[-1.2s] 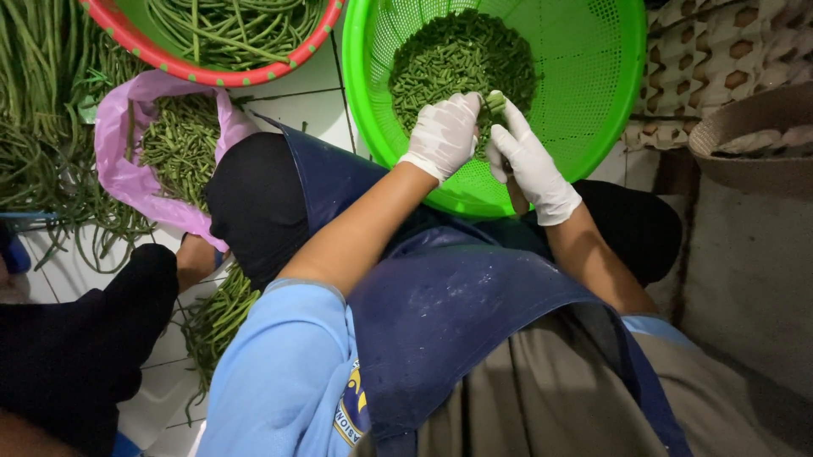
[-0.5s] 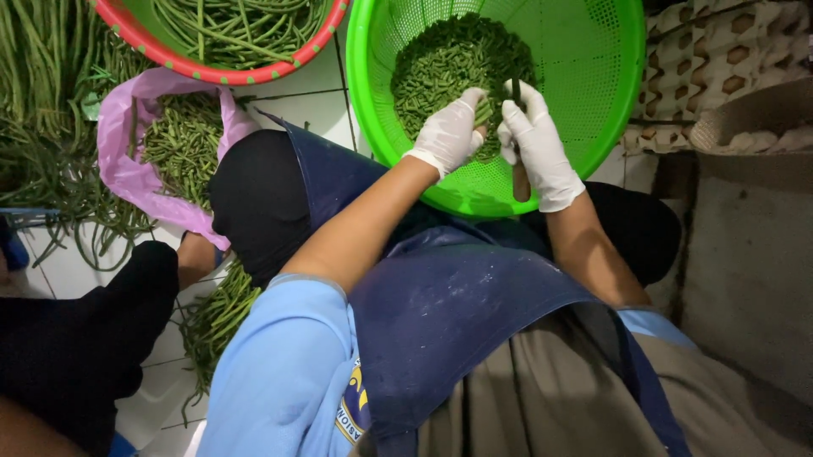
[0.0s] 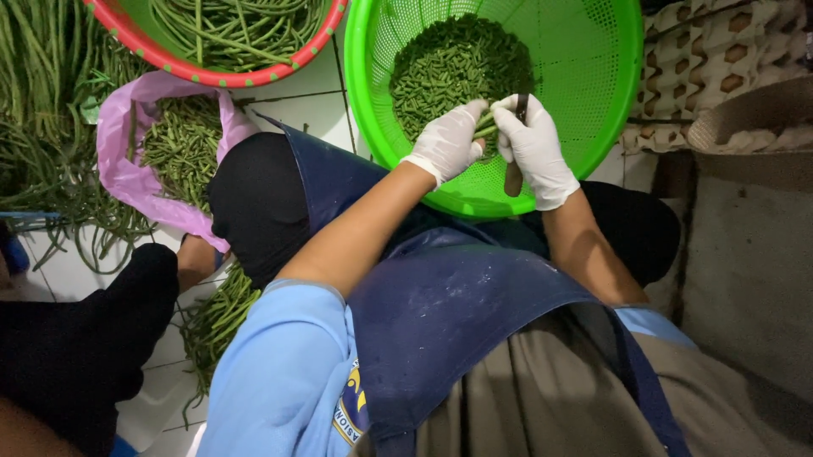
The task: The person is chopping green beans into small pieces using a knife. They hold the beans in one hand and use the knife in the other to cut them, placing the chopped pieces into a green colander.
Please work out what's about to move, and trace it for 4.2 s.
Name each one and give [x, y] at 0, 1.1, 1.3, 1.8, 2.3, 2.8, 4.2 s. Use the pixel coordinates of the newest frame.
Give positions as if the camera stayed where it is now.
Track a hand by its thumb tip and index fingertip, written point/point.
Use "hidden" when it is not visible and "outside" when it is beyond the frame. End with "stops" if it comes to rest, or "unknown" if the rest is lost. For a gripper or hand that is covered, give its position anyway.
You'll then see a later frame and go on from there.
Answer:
knife with brown wooden handle: [518, 133] [503, 152] [503, 143] [515, 143] [531, 124] [532, 130] [508, 135]
small bunch of green beans: [485, 124] [491, 122] [486, 123] [487, 129] [483, 146] [490, 127] [483, 114]
left hand: [481, 140]/[487, 103] [479, 139]/[483, 127] [483, 132]/[485, 113] [493, 146]/[501, 97] [505, 120]/[510, 131] [501, 136]/[499, 129] [499, 122]/[492, 103]

